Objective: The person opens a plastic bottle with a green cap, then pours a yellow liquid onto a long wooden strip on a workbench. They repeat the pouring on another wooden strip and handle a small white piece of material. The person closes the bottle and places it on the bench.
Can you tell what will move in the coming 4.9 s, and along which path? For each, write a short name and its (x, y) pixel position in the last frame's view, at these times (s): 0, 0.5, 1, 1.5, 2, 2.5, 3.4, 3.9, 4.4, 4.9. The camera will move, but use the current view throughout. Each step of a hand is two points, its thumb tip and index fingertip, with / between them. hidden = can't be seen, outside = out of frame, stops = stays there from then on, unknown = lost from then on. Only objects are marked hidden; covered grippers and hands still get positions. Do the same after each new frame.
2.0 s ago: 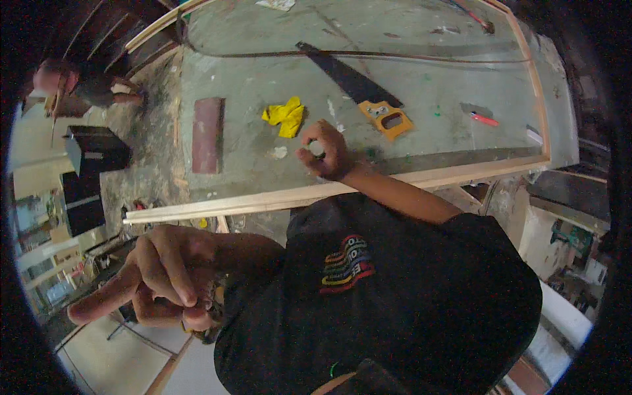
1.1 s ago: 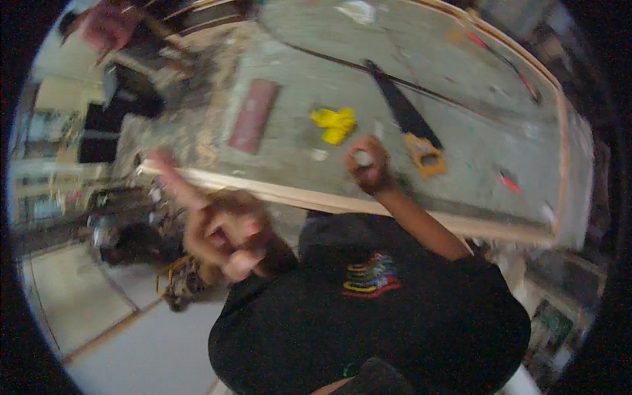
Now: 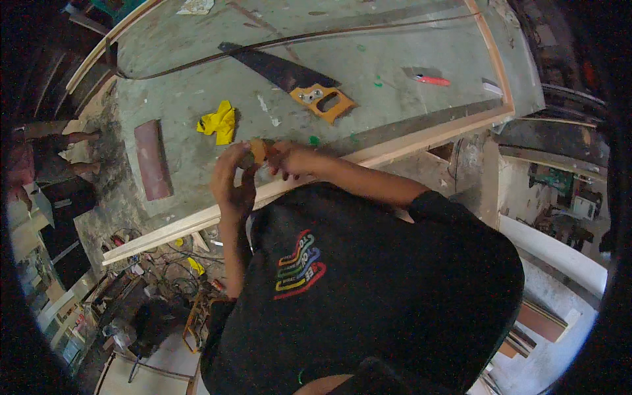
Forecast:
plastic bottle of yellow liquid with green cap: (259, 151) (311, 17) outside (336, 28) (239, 234) (200, 334) (143, 286) (130, 272) (105, 232) (81, 191)
left hand: (252, 164)/(246, 148) (255, 170)/(250, 157) (240, 171)/(229, 154) (273, 202)/(255, 180) (263, 240)/(207, 226) (193, 325)/(188, 330) (181, 282)/(182, 284) (132, 270)/(131, 272) (107, 233)/(104, 231) (83, 187)/(80, 185)
right hand: (262, 156)/(266, 165) (302, 25)/(299, 20) outside outside (217, 204)/(218, 219) (168, 283)/(168, 274) (91, 265)/(90, 259) (80, 249)/(81, 239) (76, 209)/(79, 200) (66, 108)/(70, 101)

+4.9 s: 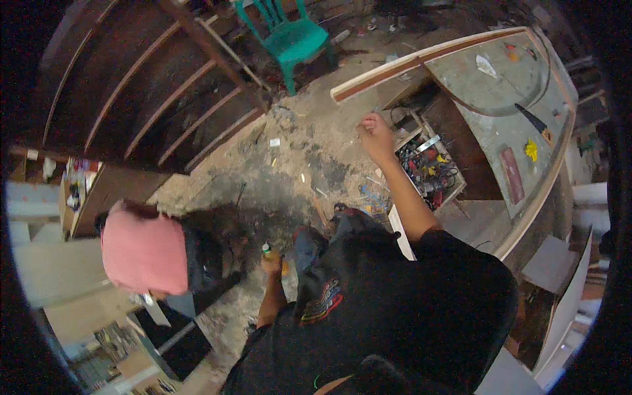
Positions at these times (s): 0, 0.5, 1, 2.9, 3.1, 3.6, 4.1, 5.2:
plastic bottle of yellow liquid with green cap: (275, 259) (257, 183) (252, 111) (381, 23) (335, 48) (214, 153) (233, 252) (437, 270)
left hand: (285, 253)/(265, 250) (268, 180)/(256, 170) (264, 107)/(259, 97) (373, 21)/(388, 13) (321, 36)/(340, 36) (327, 99)/(335, 105) (322, 160)/(329, 165) (442, 290)/(449, 269)
right hand: (357, 127)/(364, 121) (395, 91)/(403, 104) (437, 82)/(434, 85) (383, 37)/(376, 29) (348, 80)/(352, 72) (196, 173)/(199, 184) (236, 263)/(218, 287) (439, 329)/(450, 329)

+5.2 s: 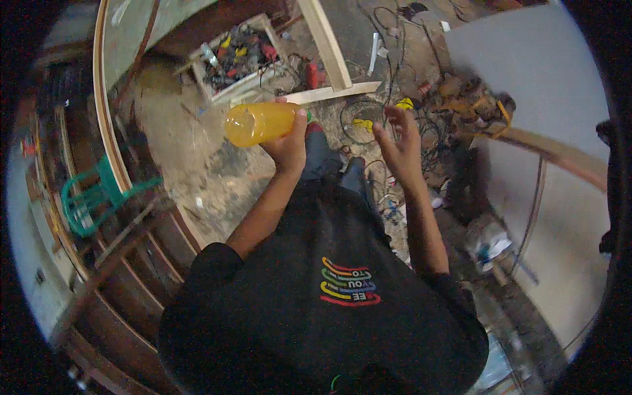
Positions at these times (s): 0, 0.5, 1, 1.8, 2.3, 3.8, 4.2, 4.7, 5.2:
plastic bottle of yellow liquid with green cap: (265, 122) (381, 94) (438, 10) outside outside outside outside outside outside
left hand: (303, 112)/(274, 99) (344, 96)/(323, 82) (327, 65)/(320, 64) (326, 67)/(322, 68) (323, 68)/(321, 69) (325, 65)/(321, 66) (325, 67)/(322, 66) (316, 66)/(324, 67) (319, 68)/(327, 68)
right hand: (369, 129)/(384, 106) (365, 115)/(370, 69) (457, 0)/(444, 0) outside outside outside outside outside outside

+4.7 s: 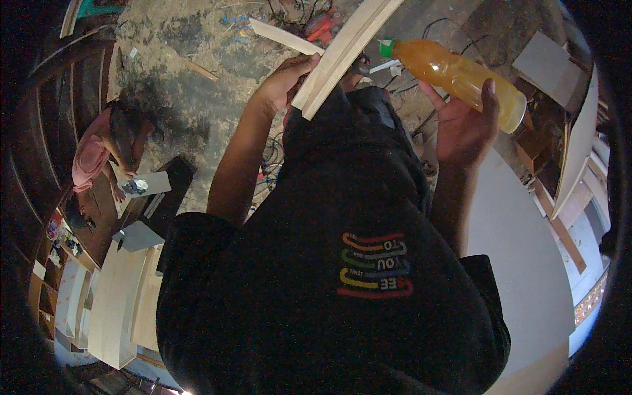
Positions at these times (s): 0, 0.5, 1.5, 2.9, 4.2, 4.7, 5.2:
plastic bottle of yellow liquid with green cap: (456, 80) (448, 86) (457, 101) (448, 81) (455, 105) (450, 102) (472, 117)
left hand: (315, 55)/(324, 60) (316, 59)/(325, 62) (321, 66)/(319, 52) (314, 64)/(313, 57) (313, 75)/(318, 58) (324, 71)/(325, 66) (331, 82)/(331, 79)
right hand: (490, 81)/(474, 58) (482, 88)/(467, 65) (488, 105)/(472, 81) (467, 83)/(462, 68) (482, 113)/(471, 91) (477, 108)/(466, 87) (499, 131)/(488, 106)

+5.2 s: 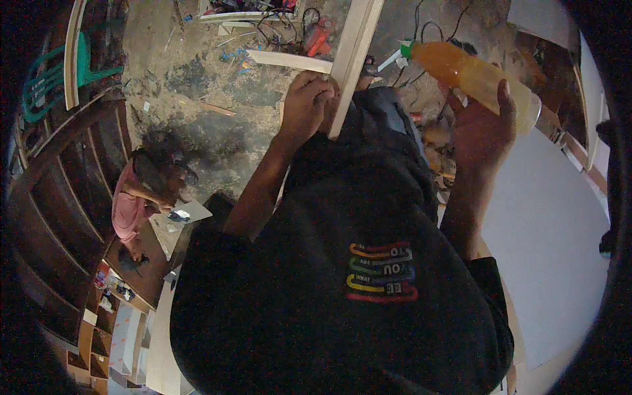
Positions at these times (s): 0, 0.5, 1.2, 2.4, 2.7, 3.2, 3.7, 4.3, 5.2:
plastic bottle of yellow liquid with green cap: (474, 81) (472, 95) (460, 94) (442, 104) (419, 105) (369, 130) (365, 109) (353, 124) (413, 23)
left hand: (331, 89)/(330, 86) (304, 78)/(303, 79) (318, 80)/(314, 71) (338, 79)/(342, 77) (337, 81)/(340, 76) (330, 98)/(334, 86) (323, 94)/(340, 85) (305, 90)/(331, 85) (305, 90)/(329, 81)
right hand: (504, 86)/(486, 64) (504, 100)/(488, 81) (500, 100)/(479, 74) (481, 110)/(465, 84) (439, 117)/(450, 76) (331, 150)/(367, 100) (323, 131)/(345, 84) (332, 139)/(345, 94) (363, 27)/(379, 0)

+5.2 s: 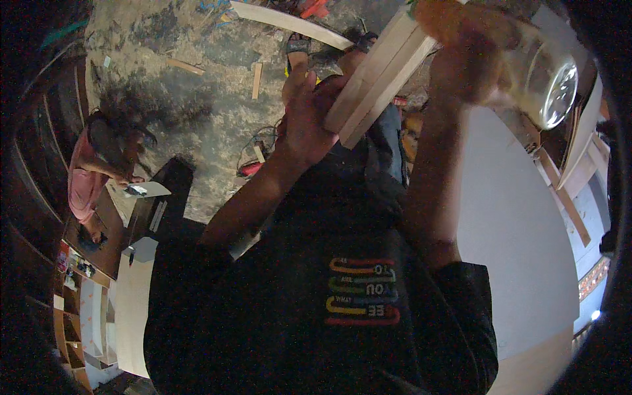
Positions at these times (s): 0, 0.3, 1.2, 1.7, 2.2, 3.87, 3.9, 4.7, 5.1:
plastic bottle of yellow liquid with green cap: (499, 57) (471, 106) (509, 89) (508, 117) (492, 86) (458, 74) (444, 85) (378, 133) (360, 140)
left hand: (308, 73)/(339, 66) (311, 75)/(344, 73) (314, 72)/(351, 74) (315, 76)/(338, 74) (344, 91)/(353, 84) (346, 92)/(343, 78) (345, 91)/(342, 78) (319, 123)/(316, 113) (320, 130)/(313, 121)
right hand: (437, 30)/(461, 3) (445, 86)/(464, 48) (554, 114)/(539, 74) (538, 117)/(529, 82) (448, 70)/(455, 48) (430, 16)/(441, 5) (422, 29)/(435, 17) (343, 154)/(376, 146) (344, 181)/(355, 150)

